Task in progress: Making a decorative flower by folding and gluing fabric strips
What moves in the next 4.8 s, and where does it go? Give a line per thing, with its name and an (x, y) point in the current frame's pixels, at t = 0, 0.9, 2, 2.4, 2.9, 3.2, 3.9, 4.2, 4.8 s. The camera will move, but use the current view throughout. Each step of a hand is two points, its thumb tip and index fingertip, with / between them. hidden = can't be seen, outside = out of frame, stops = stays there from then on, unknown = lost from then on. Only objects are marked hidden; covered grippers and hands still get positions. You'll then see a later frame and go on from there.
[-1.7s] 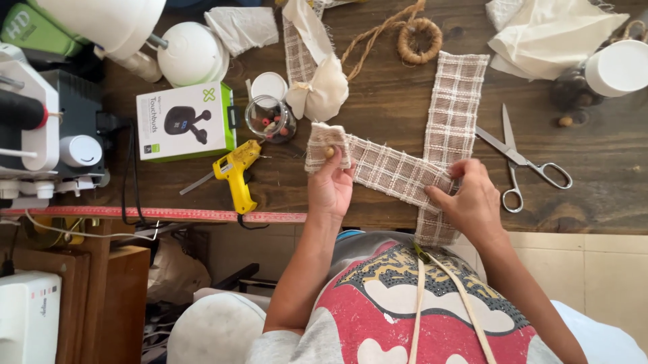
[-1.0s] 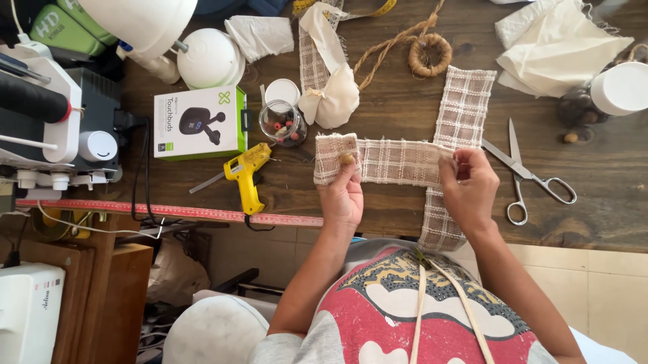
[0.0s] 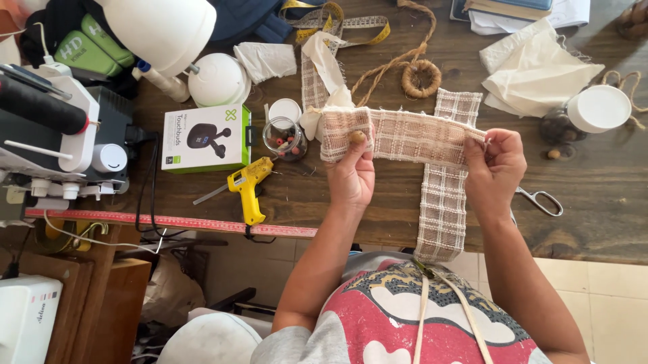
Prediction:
plaid fabric strip with wooden bead: (400, 136) (403, 148) (442, 107) (438, 141) (415, 164) (430, 156) (428, 158) (424, 162) (407, 163)
left hand: (362, 137)/(340, 123) (376, 149)/(356, 136) (421, 157)/(406, 148) (358, 151)/(348, 148) (361, 158)/(345, 137) (391, 172)/(380, 148) (405, 162)/(403, 160) (396, 168)/(397, 164) (326, 119)/(324, 96)
right hand: (470, 138)/(484, 140) (464, 145)/(479, 140) (495, 97)/(499, 88) (541, 151)/(544, 124) (484, 202)/(491, 185) (388, 177)/(387, 159) (403, 182)/(409, 166) (395, 189)/(405, 181) (385, 193)/(398, 180)

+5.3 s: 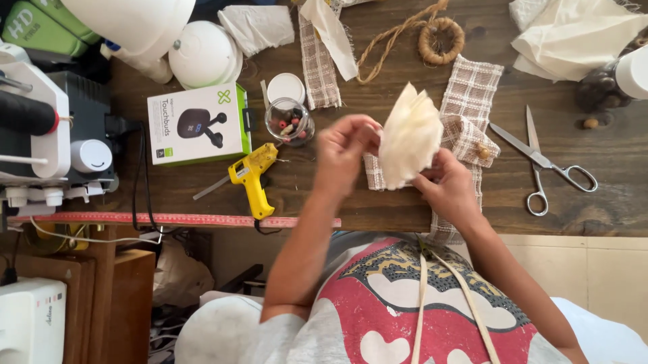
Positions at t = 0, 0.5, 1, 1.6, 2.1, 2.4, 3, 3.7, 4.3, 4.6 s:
plaid fabric strip with wooden bead: (454, 136) (438, 136) (438, 136) (438, 136) (438, 136) (436, 139) (432, 140) (448, 137) (498, 141) (498, 141)
cream fabric flower: (408, 136) (391, 169) (421, 183) (398, 146) (383, 143) (363, 151) (360, 163) (363, 165) (375, 167) (422, 137)
left hand: (372, 128)/(380, 129) (402, 171)/(397, 154) (436, 200)/(416, 155) (408, 164)/(396, 149) (401, 163)/(386, 145) (387, 168)/(373, 151) (379, 176)/(366, 159) (379, 177)/(367, 162) (385, 177)/(373, 162) (410, 154)/(401, 142)
right hand: (410, 178)/(421, 155) (402, 173)/(407, 157) (415, 169)/(421, 167) (402, 167)/(407, 163) (411, 169)/(410, 164) (408, 174)/(412, 158) (401, 170)/(407, 167) (403, 171)/(406, 155) (401, 166)/(394, 165) (407, 159)/(407, 152)

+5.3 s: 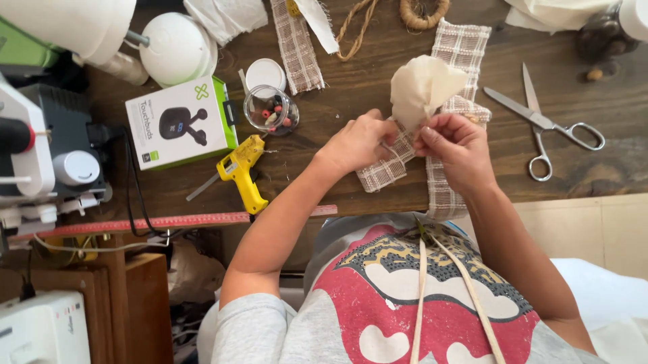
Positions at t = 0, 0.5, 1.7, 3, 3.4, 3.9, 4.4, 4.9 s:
plaid fabric strip with wooden bead: (401, 150) (369, 151) (381, 124) (403, 109) (407, 111) (400, 120) (392, 123) (382, 143)
cream fabric flower: (423, 91) (415, 91) (407, 63) (407, 63) (407, 63) (407, 63) (412, 60) (426, 99)
left hand: (388, 156)/(389, 146) (390, 140)/(384, 137) (381, 165)/(384, 157) (392, 149)/(402, 115) (391, 148)/(392, 124) (386, 147)/(384, 125) (384, 141)/(380, 120) (389, 139)/(388, 118)
right hand: (425, 130)/(427, 126) (394, 155)/(408, 135) (383, 171)/(386, 172) (397, 154)/(412, 130) (402, 146)/(425, 143) (412, 116)/(418, 114) (432, 51)/(436, 59) (427, 139)/(426, 126)

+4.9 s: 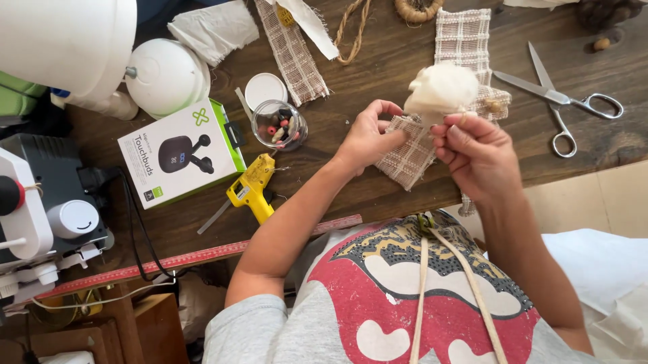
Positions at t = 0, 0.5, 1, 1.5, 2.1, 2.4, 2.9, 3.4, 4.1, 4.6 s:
plaid fabric strip with wooden bead: (417, 144) (414, 153) (435, 119) stops
cream fabric flower: (442, 91) (436, 106) (430, 101) (430, 94) (411, 84) (413, 71) (383, 70) (377, 66) (393, 82) (393, 83)
left hand: (407, 138)/(401, 116) (397, 138)/(392, 100) (424, 135)/(425, 129) (420, 122)/(422, 127) (410, 113)/(408, 119) (424, 109)/(416, 112) (417, 93)/(393, 79) (404, 95)/(390, 66) (424, 108)/(403, 73) (431, 105)/(416, 95)
right hand: (450, 132)/(447, 119) (430, 144)/(436, 130) (415, 145)/(431, 132) (429, 139)/(432, 128) (414, 116)/(412, 118) (416, 106)/(417, 113) (417, 121)/(414, 124) (489, 278)/(443, 261) (421, 118)/(423, 124) (430, 133)/(431, 129)

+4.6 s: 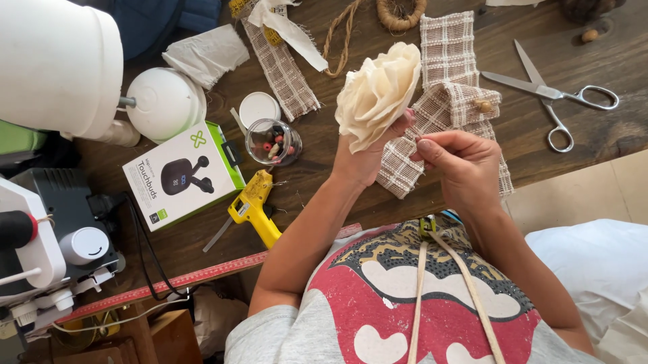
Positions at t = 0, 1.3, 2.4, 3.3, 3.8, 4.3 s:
cream fabric flower: (379, 95) (226, 289) (184, 270) (201, 262) stops
yellow hot glue gun: (252, 203) (252, 203) (311, 223) (266, 277) (275, 270) (277, 271)
left hand: (417, 115)/(402, 105) (258, 263)/(259, 260) (210, 255)/(211, 253) (225, 246)/(224, 244) (228, 246)/(229, 245) (226, 248)/(230, 247)
right hand: (419, 141)/(420, 136) (371, 197)/(382, 216) (304, 257)/(300, 234) (251, 297)/(266, 316) (261, 287)/(276, 306) (266, 286)/(279, 306)

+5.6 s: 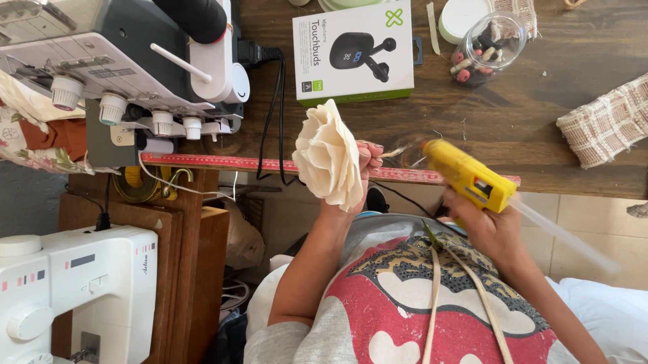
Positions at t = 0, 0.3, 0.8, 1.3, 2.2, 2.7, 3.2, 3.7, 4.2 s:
cream fabric flower: (328, 155) (325, 152) (338, 146) (360, 157) (369, 167) (379, 167) (384, 145) stops
yellow hot glue gun: (470, 179) (503, 128) (505, 118) stops
left hand: (366, 152)/(365, 151) (366, 152)/(365, 152) (378, 141)/(381, 146) (406, 152)/(409, 159) (408, 172)/(409, 170) (413, 170)/(411, 165) (423, 163)/(418, 157) (426, 165)/(418, 155) (423, 164)/(418, 143)
right hand: (446, 187)/(451, 196) (491, 159)/(531, 126) (544, 321)/(536, 290) (427, 168)/(432, 162) (494, 164)/(454, 202) (451, 168)/(447, 179) (494, 171)/(484, 147) (467, 162)/(464, 170) (437, 180)/(442, 159)

